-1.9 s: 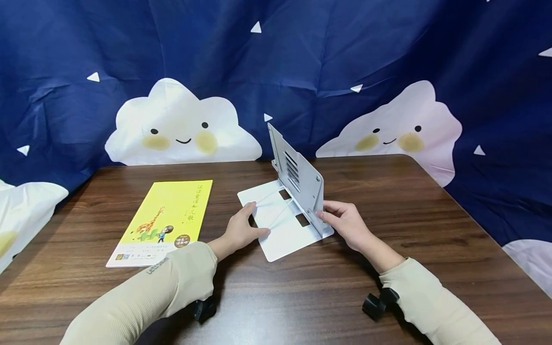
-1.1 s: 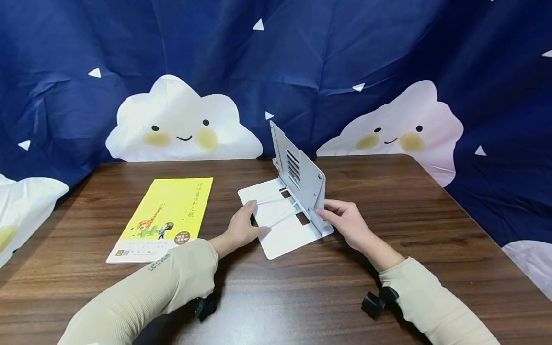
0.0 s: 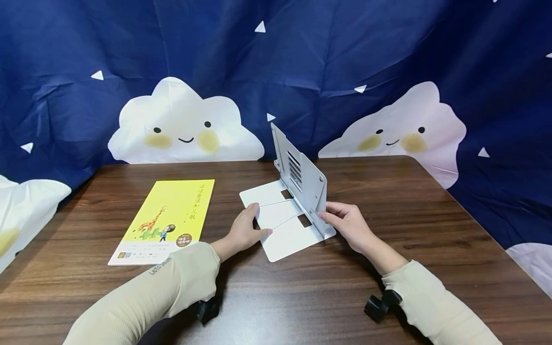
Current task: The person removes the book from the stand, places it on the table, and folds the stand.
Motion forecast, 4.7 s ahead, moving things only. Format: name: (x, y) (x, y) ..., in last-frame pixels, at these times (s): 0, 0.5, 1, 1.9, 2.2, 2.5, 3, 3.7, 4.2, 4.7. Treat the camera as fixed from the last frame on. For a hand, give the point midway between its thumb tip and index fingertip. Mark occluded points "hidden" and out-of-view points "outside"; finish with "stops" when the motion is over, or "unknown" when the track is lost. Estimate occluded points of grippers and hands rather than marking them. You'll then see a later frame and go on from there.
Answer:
white folding book stand: (292, 199) (290, 201) (287, 202) (285, 207) (284, 207) (281, 207) (277, 209) (275, 212) (274, 215) (274, 218)
left hand: (271, 215) (270, 215) (270, 213) (264, 173) (264, 179) (260, 184) (253, 195) (244, 213) (241, 221) (239, 230)
right hand: (323, 209) (321, 211) (318, 214) (308, 221) (306, 223) (303, 225) (298, 230) (296, 236) (296, 239) (295, 240)

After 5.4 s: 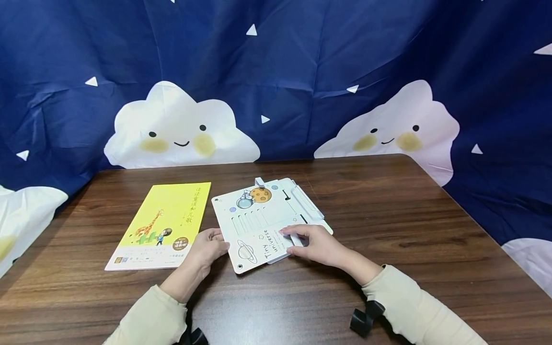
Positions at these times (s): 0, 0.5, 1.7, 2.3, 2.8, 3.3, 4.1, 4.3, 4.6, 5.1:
left hand: (235, 239) (236, 240) (235, 239) (235, 239) (235, 239) (235, 239) (234, 230) (234, 228) (234, 225) (234, 222)
right hand: (290, 241) (292, 238) (319, 213) (315, 219) (312, 221) (312, 222) (311, 226) (311, 227) stops

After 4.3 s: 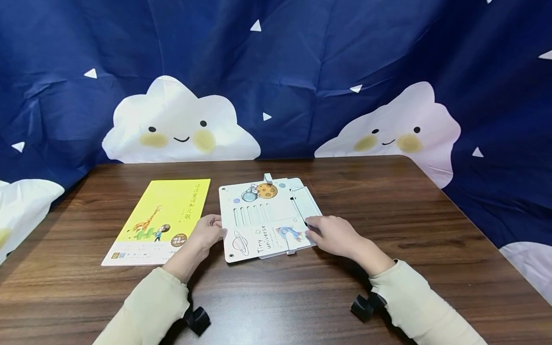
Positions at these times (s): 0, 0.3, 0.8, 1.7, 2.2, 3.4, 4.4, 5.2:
left hand: (233, 226) (234, 223) (234, 220) stops
right hand: (312, 227) (311, 227) (312, 231) (311, 231) (309, 230) (287, 241) (287, 234) (281, 173)

